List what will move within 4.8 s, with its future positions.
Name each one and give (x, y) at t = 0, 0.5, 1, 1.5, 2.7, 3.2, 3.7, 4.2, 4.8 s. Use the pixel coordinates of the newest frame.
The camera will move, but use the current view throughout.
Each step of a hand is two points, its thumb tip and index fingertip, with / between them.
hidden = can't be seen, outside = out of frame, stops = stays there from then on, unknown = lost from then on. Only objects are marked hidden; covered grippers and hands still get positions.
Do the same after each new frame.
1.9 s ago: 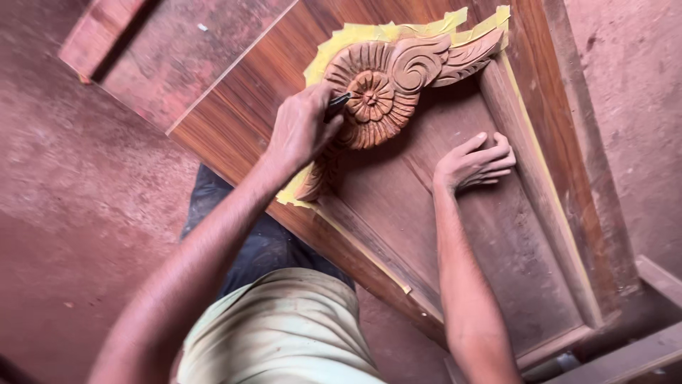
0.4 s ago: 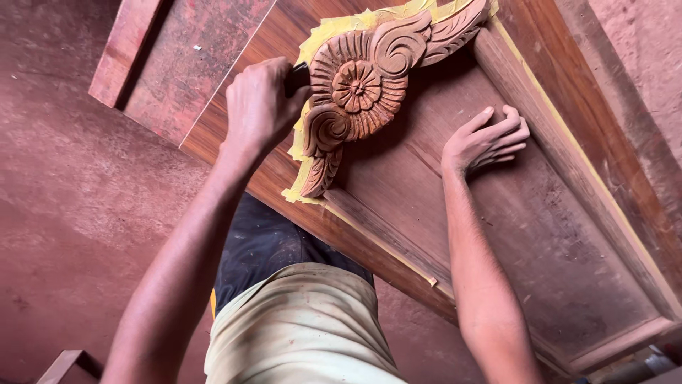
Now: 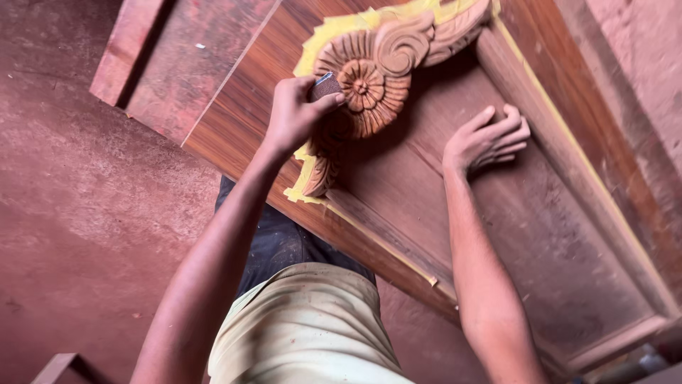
folded piece of sandpaper: (325, 87) (323, 86) (326, 85) (304, 92) (291, 98) (317, 102) (307, 100) (335, 101) (336, 90)
left hand: (340, 99)/(332, 99) (333, 95)/(319, 98) (329, 93)/(321, 103) (310, 100)/(302, 93) (281, 105)/(288, 92) (305, 104)/(322, 91) (286, 98)/(313, 87) (295, 98)/(319, 89) (304, 87)/(328, 78)

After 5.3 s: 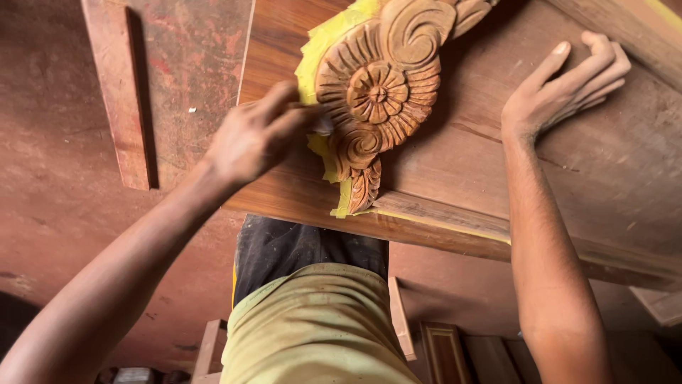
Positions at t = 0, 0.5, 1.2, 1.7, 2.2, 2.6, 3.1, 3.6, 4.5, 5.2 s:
folded piece of sandpaper: (321, 122) (329, 110) (333, 109) (333, 100) (333, 127) (340, 115) (330, 100) (329, 98) (325, 92) (346, 107)
left hand: (306, 112)/(328, 105) (308, 116)/(326, 100) (304, 97)/(338, 96) (307, 104)/(323, 84) (304, 114)/(335, 109) (307, 96)/(332, 71) (310, 92)/(335, 73) (273, 33)/(308, 40) (303, 87)/(330, 77) (310, 90)/(325, 90)
right hand: (562, 47)/(579, 36) (561, 42)/(582, 29) (562, 53)/(580, 40) (564, 40)/(581, 30) (557, 70)/(580, 66) (558, 56)/(586, 49) (561, 61)/(584, 55) (571, 33)/(600, 28) (548, 69)/(600, 61) (553, 58)/(596, 45)

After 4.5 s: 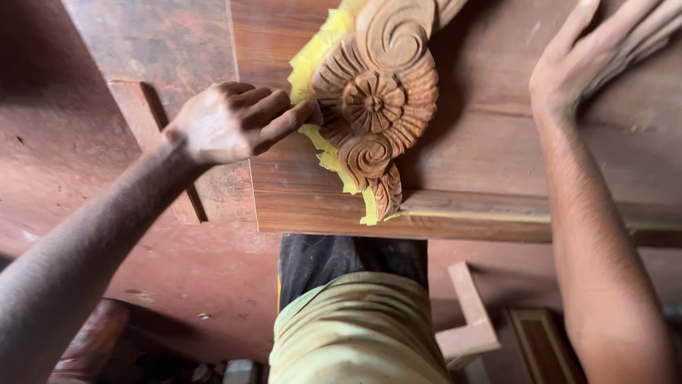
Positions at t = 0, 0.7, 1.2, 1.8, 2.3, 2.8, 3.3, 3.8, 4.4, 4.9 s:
folded piece of sandpaper: (312, 112) (335, 123) hidden hidden hidden hidden hidden hidden hidden (343, 103)
left hand: (291, 111)/(312, 98) (297, 113)/(310, 111) (281, 171)/(274, 166) (305, 104)/(297, 80) (311, 86)/(308, 55) (304, 62)/(304, 26) (292, 3)/(307, 36) (293, 1)/(347, 46) (326, 41)/(331, 8) (344, 129)/(337, 126)
right hand: (588, 20)/outside (589, 8)/outside (590, 16)/(630, 1) (593, 6)/outside outside outside (601, 10)/outside (589, 12)/outside (606, 6)/outside outside

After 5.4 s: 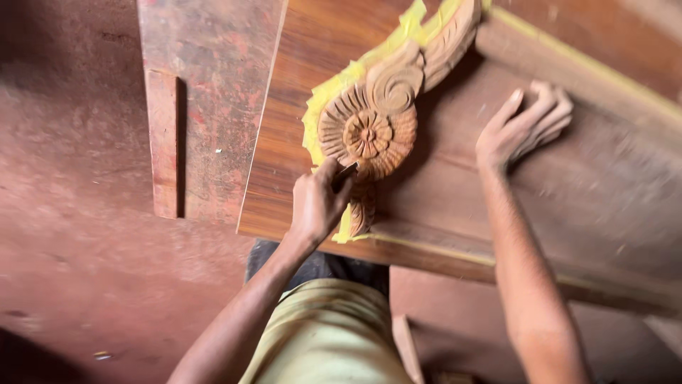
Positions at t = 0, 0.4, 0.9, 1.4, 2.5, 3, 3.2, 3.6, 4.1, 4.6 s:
folded piece of sandpaper: (344, 175) (345, 193) (317, 170) (335, 105) (367, 78) (349, 103) (342, 112) (330, 129) (380, 184) (423, 230)
left hand: (347, 161)/(340, 160) (350, 177)/(336, 171) (335, 172)/(314, 185) (346, 105)/(317, 79) (334, 131)/(352, 82) (335, 144)/(349, 101) (328, 143)/(342, 100) (325, 171)/(317, 137) (335, 276)/(331, 258) (363, 272)/(360, 246)
right hand: (518, 91)/(537, 85) (514, 95)/(531, 90) (513, 97)/(530, 89) (514, 99)/(533, 94) (516, 86)/(536, 81) (515, 93)/(536, 86) (518, 92)/(537, 86) (516, 96)/(536, 91) (497, 160)/(500, 163) (418, 228)/(411, 216)

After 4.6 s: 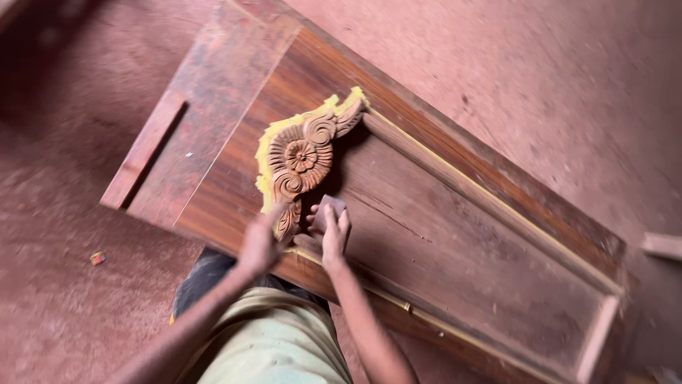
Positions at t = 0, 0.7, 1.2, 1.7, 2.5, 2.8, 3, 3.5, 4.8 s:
folded piece of sandpaper: (330, 211) (335, 149) (328, 162) (328, 159) (341, 153) (331, 147) (322, 149) (318, 144) (339, 147)
left hand: (283, 223)/(284, 195) (221, 116)/(209, 102) (219, 126)/(212, 107) (217, 122)/(212, 102) (220, 123)/(213, 104) (219, 129)/(210, 107) (220, 130)/(209, 110) (217, 122)/(208, 101) (218, 132)/(210, 111)
right hand: (326, 204)/(323, 202) (330, 146)/(334, 149) (319, 148)/(329, 159) (317, 145)/(327, 156) (335, 149)/(341, 146) (335, 146)/(327, 142) (335, 146)/(321, 144) (320, 141)/(315, 140) (337, 142)/(339, 148)

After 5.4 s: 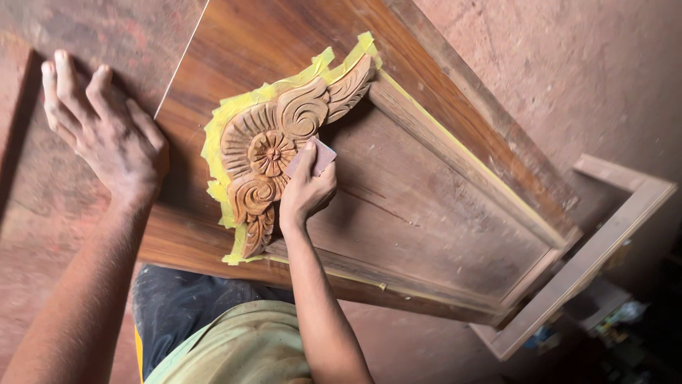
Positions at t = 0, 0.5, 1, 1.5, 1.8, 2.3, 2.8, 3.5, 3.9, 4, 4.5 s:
folded piece of sandpaper: (311, 159) (329, 134) (331, 145) (344, 154) (322, 176) (308, 183) (334, 148) (320, 193) (325, 160) (302, 186) (302, 190)
left hand: (126, 115)/(105, 79) (122, 103)/(104, 64) (120, 99)/(100, 64) (124, 108)/(105, 74) (116, 105)/(101, 69) (116, 104)/(102, 67) (131, 112)/(111, 73) (126, 107)/(96, 79) (125, 119)/(93, 88) (127, 110)/(100, 82) (138, 109)/(114, 85)
right hand: (317, 138)/(315, 144) (330, 126)/(328, 138) (327, 127)/(328, 134) (346, 133)/(339, 138) (322, 161)/(320, 166) (315, 168)/(322, 175) (321, 157)/(337, 146) (311, 191)/(310, 196) (318, 158)/(316, 172) (301, 170)/(302, 182) (299, 174)/(301, 179)

